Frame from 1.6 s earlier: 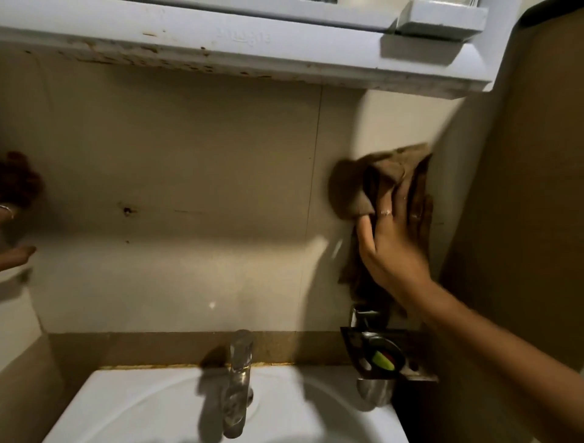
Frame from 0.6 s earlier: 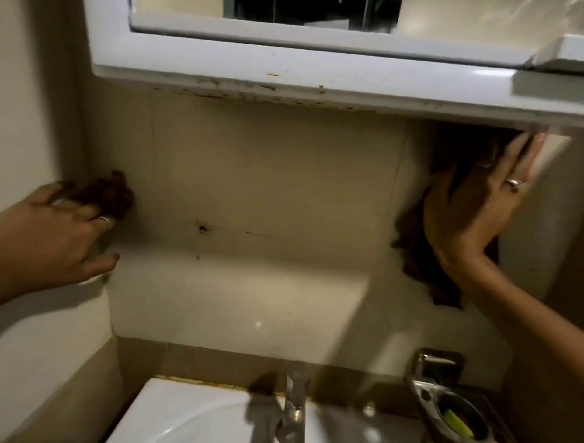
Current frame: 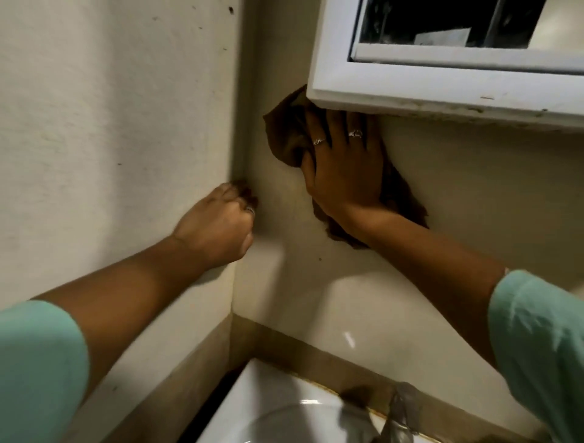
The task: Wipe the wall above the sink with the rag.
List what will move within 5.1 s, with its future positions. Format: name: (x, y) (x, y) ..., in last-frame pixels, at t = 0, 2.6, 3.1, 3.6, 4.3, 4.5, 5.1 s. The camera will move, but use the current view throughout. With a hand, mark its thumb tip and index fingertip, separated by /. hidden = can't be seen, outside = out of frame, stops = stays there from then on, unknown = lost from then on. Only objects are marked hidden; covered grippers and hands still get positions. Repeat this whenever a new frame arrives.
brown rag: (336, 166) hidden hidden outside (348, 176) (295, 177) (283, 354)

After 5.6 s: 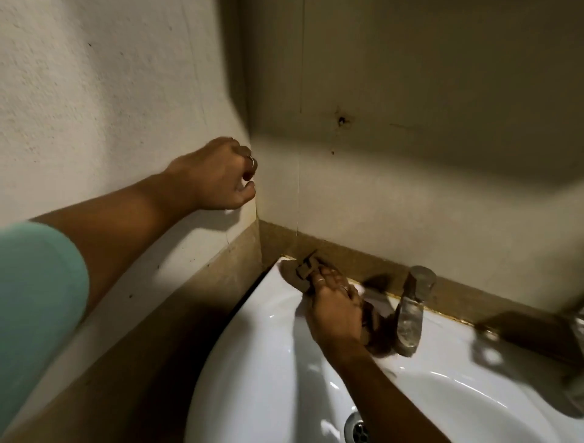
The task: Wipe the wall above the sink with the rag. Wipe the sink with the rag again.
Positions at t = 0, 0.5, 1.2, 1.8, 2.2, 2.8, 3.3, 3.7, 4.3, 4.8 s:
brown rag: (339, 301) (276, 322) outside outside outside outside outside outside (511, 402) (532, 419)
left hand: (254, 183)/(240, 182) (216, 305)/(219, 291) (213, 364)/(213, 335) (258, 413)/(256, 374) (273, 416)/(258, 380) (281, 425)/(259, 390) (278, 425)/(260, 398) (281, 427)/(260, 395) (280, 432)/(259, 402) (276, 428)/(257, 401)
right hand: (315, 288)/(315, 261) (247, 319)/(239, 287) outside outside outside outside outside outside/(481, 416) (469, 381)/(451, 340) (447, 357)/(441, 325)

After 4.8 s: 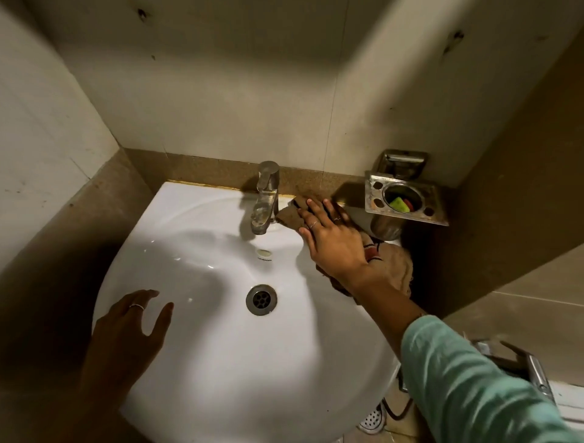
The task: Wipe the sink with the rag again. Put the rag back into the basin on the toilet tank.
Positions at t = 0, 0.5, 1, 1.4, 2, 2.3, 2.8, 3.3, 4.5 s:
brown rag: (356, 251) (375, 284) (348, 383) outside (311, 364) (209, 431) (380, 400) outside outside
left hand: (171, 312)/(157, 301) (169, 309)/(155, 298) (169, 308)/(155, 299) (163, 308)/(152, 301) (163, 303)/(154, 295) (158, 301)/(153, 295) (169, 323)/(159, 295) (152, 360)/(140, 331) outside
right hand: (302, 228)/(302, 206) (354, 271)/(368, 243) (335, 355)/(342, 338) outside/(193, 431) (262, 359)/(269, 348) outside/(157, 413) (377, 402)/(365, 359) outside outside

